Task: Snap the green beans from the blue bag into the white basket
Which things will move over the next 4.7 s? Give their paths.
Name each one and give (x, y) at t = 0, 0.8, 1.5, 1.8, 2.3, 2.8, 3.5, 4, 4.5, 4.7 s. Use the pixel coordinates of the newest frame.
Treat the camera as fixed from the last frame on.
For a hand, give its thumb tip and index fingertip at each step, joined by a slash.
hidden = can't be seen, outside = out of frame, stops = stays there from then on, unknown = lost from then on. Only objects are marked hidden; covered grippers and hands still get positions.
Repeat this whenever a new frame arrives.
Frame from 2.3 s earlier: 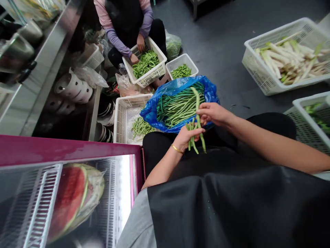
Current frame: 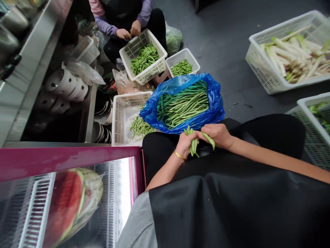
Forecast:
long green bean: hidden hidden hidden (186, 102) (184, 119) (195, 109) (198, 125) (191, 127) hidden hidden
bunch of snapped bean pieces: hidden hidden hidden hidden hidden hidden hidden hidden (203, 138) (184, 133)
left hand: (199, 133)/(196, 134) (206, 142)/(200, 140) (166, 120)/(166, 120) (188, 120)/(194, 123) (201, 117)/(201, 118) (207, 127)/(203, 137) (198, 126)/(196, 131) (200, 130)/(196, 130) (206, 133)/(203, 137) (191, 131)/(189, 131)
right hand: (196, 132)/(207, 137) (202, 138)/(213, 141) (174, 121)/(174, 122) (185, 103)/(181, 103) (212, 126)/(210, 126) (210, 149)/(213, 147) (195, 131)/(198, 134) (194, 140)/(201, 142) (197, 123)/(201, 131) (202, 123)/(202, 125)

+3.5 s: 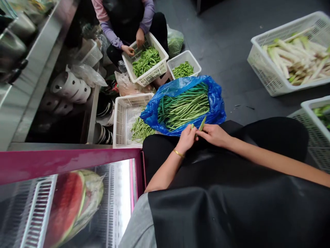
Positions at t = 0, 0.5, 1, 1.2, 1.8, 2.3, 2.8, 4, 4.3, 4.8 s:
long green bean: (199, 127) (192, 130) hidden hidden hidden hidden hidden hidden hidden hidden
bunch of snapped bean pieces: hidden hidden (204, 141) (184, 136) (183, 132) (172, 134) (185, 140) (187, 137) (183, 132) (190, 140)
long green bean: hidden hidden hidden hidden (178, 121) (182, 129) (192, 134) (201, 142) (195, 137) (194, 149)
left hand: (198, 128)/(197, 133) (200, 132)/(196, 133) (206, 136)/(203, 139) (192, 133)/(189, 134) (189, 122)/(190, 124) (175, 121)/(178, 123) (194, 133)/(198, 138) (200, 145)/(196, 140) (198, 133)/(195, 135) (203, 147)/(199, 146)
right hand: (196, 133)/(198, 136) (194, 143)/(202, 144) (197, 125)/(202, 134) (203, 125)/(203, 127) (192, 125)/(190, 125) (199, 143)/(202, 148) (202, 129)/(197, 130) (209, 160)/(211, 162) (195, 144)/(202, 145) (204, 144)/(210, 146)

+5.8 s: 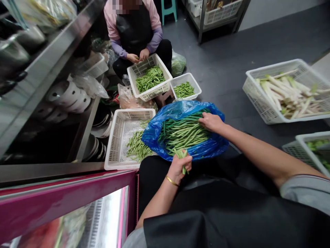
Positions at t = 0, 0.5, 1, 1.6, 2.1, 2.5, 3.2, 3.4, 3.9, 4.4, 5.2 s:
bunch of snapped bean pieces: (182, 160) (184, 159) (191, 176) (186, 170) (192, 171) (194, 181) (187, 172) (186, 167) (185, 158) (186, 153) (187, 166)
long green bean: hidden (182, 151) (200, 145) (206, 162) (202, 162) (205, 179) hidden hidden hidden hidden hidden
long green bean: hidden hidden hidden hidden hidden hidden hidden hidden (194, 135) (187, 139) (205, 148)
left hand: (192, 158)/(186, 158) (193, 153)/(189, 155) (203, 174)/(202, 164) (189, 157)/(188, 162) (203, 169)/(197, 160) (210, 187)/(206, 181) (197, 167)/(194, 164) (198, 162)/(193, 161) (193, 149)/(192, 147) (192, 144)/(190, 146) (196, 159)/(193, 157)
right hand: (201, 121)/(202, 122) (198, 163)/(199, 166) (206, 172)/(206, 173) (203, 171)/(199, 168) (200, 175)/(203, 179) (212, 185)/(218, 188) (201, 125)/(201, 124) (202, 127)/(202, 126) (203, 132)/(202, 131) (197, 154)/(197, 156) (205, 153)/(206, 150)

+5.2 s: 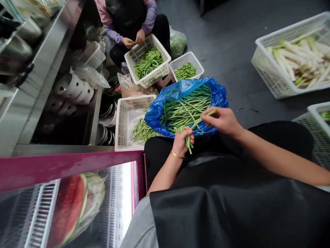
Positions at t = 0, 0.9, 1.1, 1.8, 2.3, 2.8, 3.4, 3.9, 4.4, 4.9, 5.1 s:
bunch of snapped bean pieces: (186, 138) (199, 147) (148, 132) hidden hidden hidden hidden hidden hidden hidden hidden
long green bean: hidden hidden hidden (186, 126) (183, 123) (200, 135) (201, 139) (207, 140) hidden hidden hidden
left hand: (193, 131)/(191, 130) (208, 141)/(207, 141) (155, 125)/(151, 123) (195, 125)/(195, 128) (197, 130)/(195, 131) (205, 142)/(199, 146) (197, 128)/(195, 133) (209, 144)/(207, 147) unknown
right hand: (200, 121)/(201, 121) (206, 132)/(212, 135) (210, 137)/(209, 134) (208, 136)/(201, 132) (205, 148)/(212, 153) (200, 124)/(207, 126) (200, 138)/(202, 138) (210, 135)/(213, 141) (209, 124)/(209, 126) (200, 126)/(203, 128) (205, 137)/(206, 139)

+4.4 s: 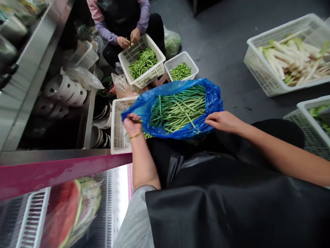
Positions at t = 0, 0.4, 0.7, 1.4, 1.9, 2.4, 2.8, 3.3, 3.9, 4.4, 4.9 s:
bunch of snapped bean pieces: hidden (185, 133) (188, 134) (195, 152) (186, 144) (191, 148) (190, 147) (191, 144) (189, 143) (193, 139) (181, 139)
long green bean: hidden (189, 113) (191, 116) (198, 129) (201, 151) (201, 135) (202, 128) (199, 141) (193, 138) hidden hidden
right hand: (204, 124)/(204, 126) (195, 126)/(198, 127) (200, 137)/(201, 138) (197, 133)/(197, 133) (195, 150)/(194, 150) (195, 131)/(199, 131) (198, 132)/(201, 132) (200, 133)/(199, 133) (195, 136)/(192, 136) (198, 139)/(204, 145) (192, 113)/(200, 115)

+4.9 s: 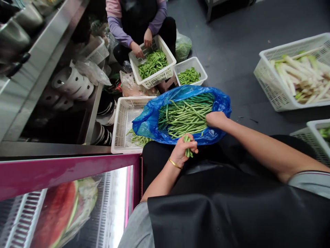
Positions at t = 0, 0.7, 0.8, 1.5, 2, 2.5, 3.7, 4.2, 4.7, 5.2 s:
bunch of snapped bean pieces: (188, 147) (192, 151) (195, 158) (196, 160) (186, 149) (198, 160) (186, 138) (193, 153) stops
long green bean: hidden (198, 147) (201, 139) (206, 152) (196, 165) hidden hidden hidden hidden hidden
long green bean: hidden hidden hidden hidden hidden hidden (191, 123) (195, 135) (194, 137) (203, 148)
left hand: (196, 142)/(192, 139) (199, 140)/(198, 145) (208, 149)/(204, 154) (210, 157)/(209, 158) (192, 136)/(190, 142) (210, 159)/(205, 156) (194, 127)/(193, 128) (202, 143)/(202, 144) (197, 141)/(197, 146) (198, 140)/(196, 146)
right hand: (200, 120)/(208, 123) (217, 152)/(214, 155) (216, 160)/(213, 158) (214, 144)/(207, 138) (201, 164)/(206, 163) (211, 162)/(212, 161) (204, 129)/(208, 130) (206, 157)/(211, 160) (229, 154)/(228, 158) (202, 157)/(201, 158)

